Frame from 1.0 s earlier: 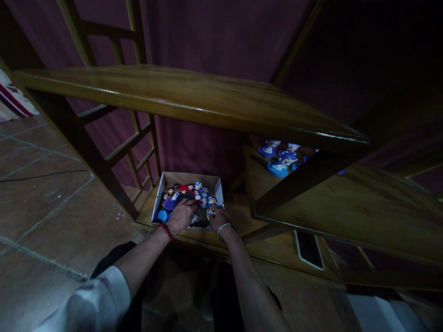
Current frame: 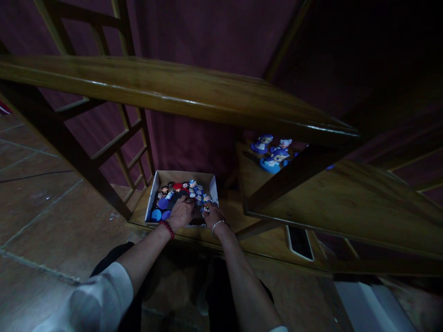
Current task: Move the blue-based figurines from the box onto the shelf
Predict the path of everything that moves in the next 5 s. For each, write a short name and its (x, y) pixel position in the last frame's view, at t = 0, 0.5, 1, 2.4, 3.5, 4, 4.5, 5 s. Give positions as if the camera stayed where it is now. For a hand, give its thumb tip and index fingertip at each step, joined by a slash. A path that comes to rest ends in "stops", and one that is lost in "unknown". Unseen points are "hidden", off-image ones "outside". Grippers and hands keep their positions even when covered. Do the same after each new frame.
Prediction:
left hand: (195, 209)/(196, 209) (195, 209)/(198, 208) (198, 207)/(201, 205) (186, 202)/(190, 202) (167, 195)/(172, 191) (168, 201)/(171, 201) (164, 200)/(168, 197) (163, 203)/(166, 201)

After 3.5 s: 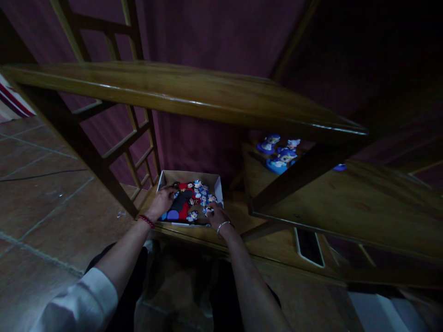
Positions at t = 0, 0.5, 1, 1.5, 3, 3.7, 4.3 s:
round dark purple base: hidden hidden (171, 201) (171, 201) (187, 200) (189, 207) (188, 205)
left hand: (172, 195)/(178, 191) (173, 200)/(176, 201) (169, 200)/(174, 196) (168, 202)/(171, 201) (191, 202)/(189, 198) (192, 210)/(192, 202) (190, 210)/(189, 200)

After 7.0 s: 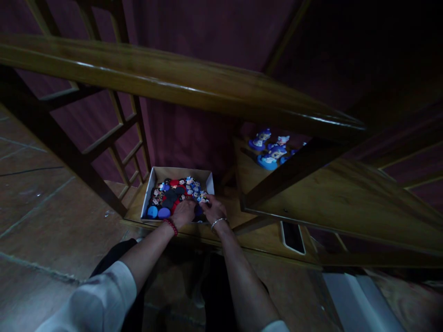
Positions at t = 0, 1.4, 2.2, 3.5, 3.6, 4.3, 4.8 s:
small white and blue figurine: (204, 199) (198, 206) (198, 208) (196, 205) stops
left hand: (191, 209)/(196, 209) (187, 209)/(192, 209) (193, 212)/(195, 206) (190, 202)/(193, 199) (190, 201)/(193, 198) (193, 198)/(193, 199) (191, 201)/(193, 200)
right hand: (202, 203)/(202, 196) (196, 210)/(196, 206) (195, 213)/(194, 208) (199, 206)/(197, 198) (199, 206)/(197, 197) (198, 201)/(198, 198) (195, 206)/(198, 198)

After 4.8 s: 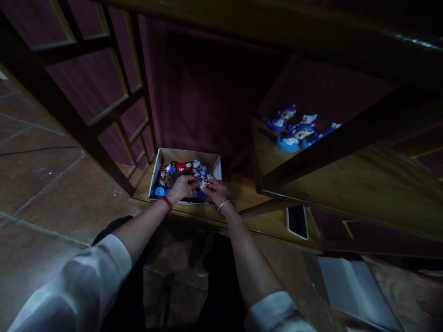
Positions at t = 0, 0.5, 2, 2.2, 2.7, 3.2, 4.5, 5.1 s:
round light blue base: (160, 192) (160, 192) (160, 192) (160, 192) (160, 192) (161, 192) (166, 184) (179, 184)
left hand: (199, 184)/(200, 183) (197, 187)/(201, 188) (190, 190)/(195, 189) (182, 187)/(188, 186) (161, 188)/(168, 189) (159, 189)/(164, 192) (163, 182)/(168, 180) (177, 179)/(181, 177)

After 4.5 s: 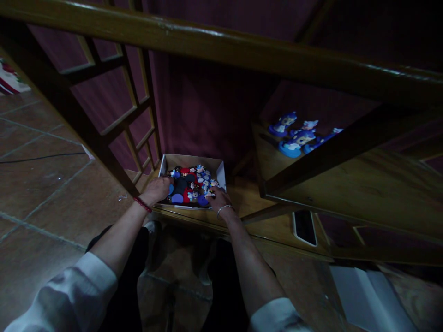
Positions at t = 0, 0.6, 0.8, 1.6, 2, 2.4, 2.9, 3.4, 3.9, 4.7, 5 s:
round light blue base: (171, 189) (184, 189) (190, 192) (200, 195) (201, 196) (202, 199) (203, 200) (202, 201) (201, 201) (203, 197) (202, 194)
left hand: (168, 187)/(173, 185) (181, 184)/(185, 182) (188, 188)/(193, 185) (199, 199)/(203, 196) (200, 198)/(201, 197) (198, 200)/(202, 198) (195, 202)/(202, 203) (194, 203)/(200, 205) (195, 201)/(200, 203) (201, 196)/(202, 197) (202, 191)/(201, 189)

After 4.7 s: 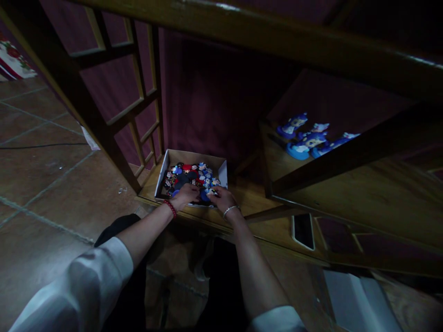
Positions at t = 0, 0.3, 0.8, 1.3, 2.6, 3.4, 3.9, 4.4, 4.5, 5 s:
small white and blue figurine: (213, 192) (211, 188) (213, 185) (212, 183) (214, 184) (214, 186) (213, 190) (213, 192) stops
left hand: (202, 193)/(203, 195) (204, 189)/(202, 187) (203, 187)/(202, 185) (202, 185)/(202, 183) (203, 187)/(201, 185) (204, 191)/(203, 189) (206, 197)/(208, 192) (204, 195)/(207, 197) (203, 197)/(206, 198) (200, 198)/(203, 198)
right hand: (208, 195)/(209, 191) (208, 192)/(209, 186) (211, 188)/(213, 183) (212, 186)/(213, 182) (211, 186)/(213, 180) (210, 190)/(211, 184) (209, 192)/(209, 188) (208, 193)/(208, 188) stops

